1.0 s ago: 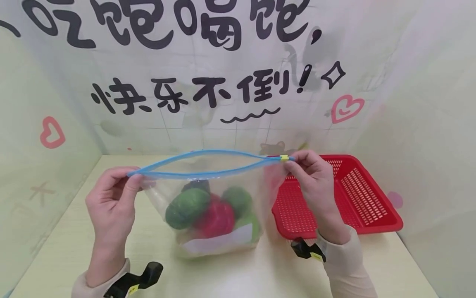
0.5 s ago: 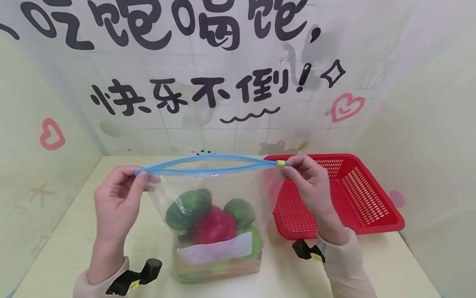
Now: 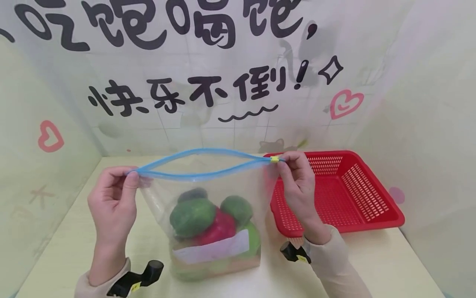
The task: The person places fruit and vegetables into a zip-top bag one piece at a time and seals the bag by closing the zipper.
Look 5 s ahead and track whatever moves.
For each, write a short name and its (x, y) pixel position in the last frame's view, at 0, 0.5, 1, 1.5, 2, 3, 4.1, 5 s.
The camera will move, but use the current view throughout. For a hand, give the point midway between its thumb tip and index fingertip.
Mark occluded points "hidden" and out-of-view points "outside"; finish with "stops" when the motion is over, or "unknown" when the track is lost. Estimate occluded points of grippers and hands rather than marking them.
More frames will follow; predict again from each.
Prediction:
clear zip-top bag of fruit and vegetables: (211, 214) (210, 196) (223, 197) (221, 198) (220, 200) (211, 201) (213, 203) (213, 205)
left hand: (132, 172) (132, 166) (211, 146) (250, 156) (242, 156) (214, 156) (187, 159) (158, 168)
right hand: (272, 161) (271, 159) (260, 153) (250, 155) (249, 156) (253, 160) (265, 163) (271, 170)

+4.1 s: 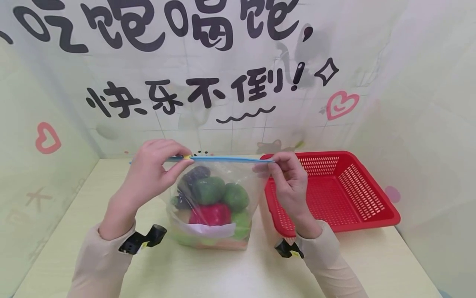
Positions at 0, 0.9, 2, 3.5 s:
left hand: (186, 159) (157, 168) (179, 190) unknown

